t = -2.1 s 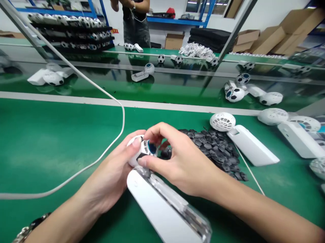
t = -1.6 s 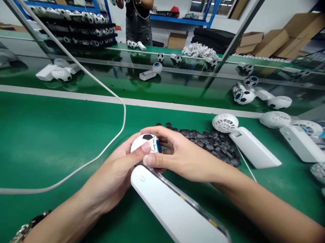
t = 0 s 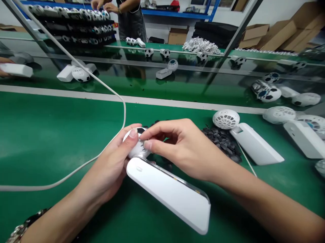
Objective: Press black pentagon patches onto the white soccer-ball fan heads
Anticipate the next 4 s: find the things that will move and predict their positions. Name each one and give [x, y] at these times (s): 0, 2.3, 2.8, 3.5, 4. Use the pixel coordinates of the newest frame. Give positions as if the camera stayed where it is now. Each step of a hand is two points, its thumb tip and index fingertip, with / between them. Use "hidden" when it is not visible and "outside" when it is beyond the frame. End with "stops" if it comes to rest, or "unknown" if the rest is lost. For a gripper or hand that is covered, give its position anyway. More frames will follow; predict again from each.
white soccer-ball handheld fan: [157, 181] [123, 139] [119, 172] [119, 177] [118, 182]
white soccer-ball handheld fan: hidden [184, 67] [154, 99] [158, 101] [158, 101]
black pentagon patch: hidden hidden hidden [145, 141] [136, 134]
left hand: [144, 128]/[142, 128] [120, 140]/[135, 133] [118, 119]/[128, 122] [132, 127]/[133, 125] [146, 147]/[138, 129]
right hand: [143, 145]/[140, 148] [173, 71]/[174, 70] [165, 117]/[161, 116] [146, 142]/[143, 143] [140, 138]/[131, 140]

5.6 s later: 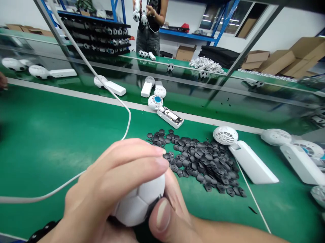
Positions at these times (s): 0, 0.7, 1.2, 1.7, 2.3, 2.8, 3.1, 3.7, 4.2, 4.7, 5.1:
white soccer-ball handheld fan: hidden hidden [132, 172] [127, 184] [124, 167] [128, 159] [134, 150] [135, 157] [127, 158] [113, 157] [117, 167]
white soccer-ball handheld fan: [148, 86] [148, 86] [148, 86] [148, 86] [148, 86] [148, 86] [148, 86] [148, 86] [148, 86] [186, 80] [129, 110]
black pentagon patch: hidden hidden hidden [147, 140] [140, 130] [136, 134] [136, 135] [132, 148] [129, 128] [123, 124] [129, 123]

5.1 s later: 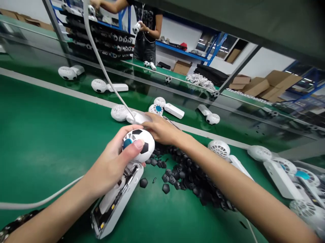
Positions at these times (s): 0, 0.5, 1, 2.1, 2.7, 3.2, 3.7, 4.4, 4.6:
white soccer-ball handheld fan: [124, 179] [134, 184] [149, 196] [149, 200] [162, 163] [188, 105] [226, 122] stops
white soccer-ball handheld fan: [160, 113] [160, 113] [160, 113] [160, 113] [160, 113] [160, 113] [158, 117] [146, 173] [151, 170]
left hand: [147, 136]/[141, 130] [146, 137]/[144, 135] [159, 146]/[152, 148] [171, 168]/[159, 146] [141, 128]/[132, 120] [148, 140]/[149, 138] [146, 138]/[143, 134] [157, 162]/[154, 162] [153, 158]/[154, 162]
right hand: [146, 130]/[139, 128] [166, 159]/[166, 164] [162, 165]/[157, 171] [151, 168]/[143, 147] [150, 176]/[139, 146] [187, 107]/[184, 108] [166, 122]/[161, 119] [166, 157]/[171, 159] [168, 150]/[167, 155]

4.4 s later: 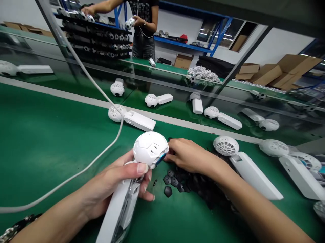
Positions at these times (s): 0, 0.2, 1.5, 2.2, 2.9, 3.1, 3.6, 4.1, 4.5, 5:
white soccer-ball handheld fan: [133, 182] [134, 180] [129, 190] [126, 187] [124, 192] [124, 193] [139, 192] [142, 198] [142, 201] [141, 196]
black pentagon patch: hidden hidden [146, 155] [137, 172] [124, 169] [121, 168] [139, 148] [142, 149] [144, 151] [144, 147]
black pentagon patch: hidden hidden hidden hidden hidden hidden [148, 157] [145, 168] stops
left hand: [150, 167]/[150, 165] [143, 162]/[149, 166] [146, 147]/[142, 140] [141, 162]/[133, 138] unknown
right hand: [166, 157]/[172, 159] [168, 150]/[167, 155] [136, 161]/[152, 147] [113, 199]/[126, 139] [155, 130]/[146, 135] [164, 143]/[163, 145] [149, 156]/[149, 156] [145, 167]/[143, 150] [146, 162]/[145, 144] [131, 177]/[133, 136]

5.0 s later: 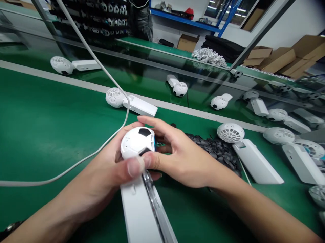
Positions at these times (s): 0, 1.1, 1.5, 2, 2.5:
white soccer-ball handheld fan: [142, 182] [120, 182] [128, 191] [129, 194] [129, 196]
left hand: [153, 152]/[146, 127] [125, 126]/[128, 124] [139, 131]/[140, 132] stops
right hand: [131, 162]/[132, 121] [145, 176]/[144, 173] [144, 128]/[140, 127] [147, 138]/[137, 139] [146, 134]/[137, 125]

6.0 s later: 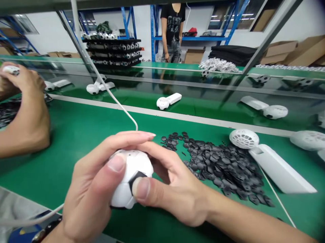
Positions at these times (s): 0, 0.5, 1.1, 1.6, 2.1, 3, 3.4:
white soccer-ball handheld fan: [129, 180] [146, 198] [158, 131] [155, 125] [157, 128] [158, 130] [160, 131]
black pentagon patch: hidden hidden hidden hidden [173, 129] [164, 142] hidden
left hand: [131, 148]/[142, 133] [135, 179]/[145, 148] [156, 118]/[161, 119] [155, 126]/[156, 124] [151, 124]/[155, 123] [159, 136]/[159, 133] [170, 149]/[161, 137]

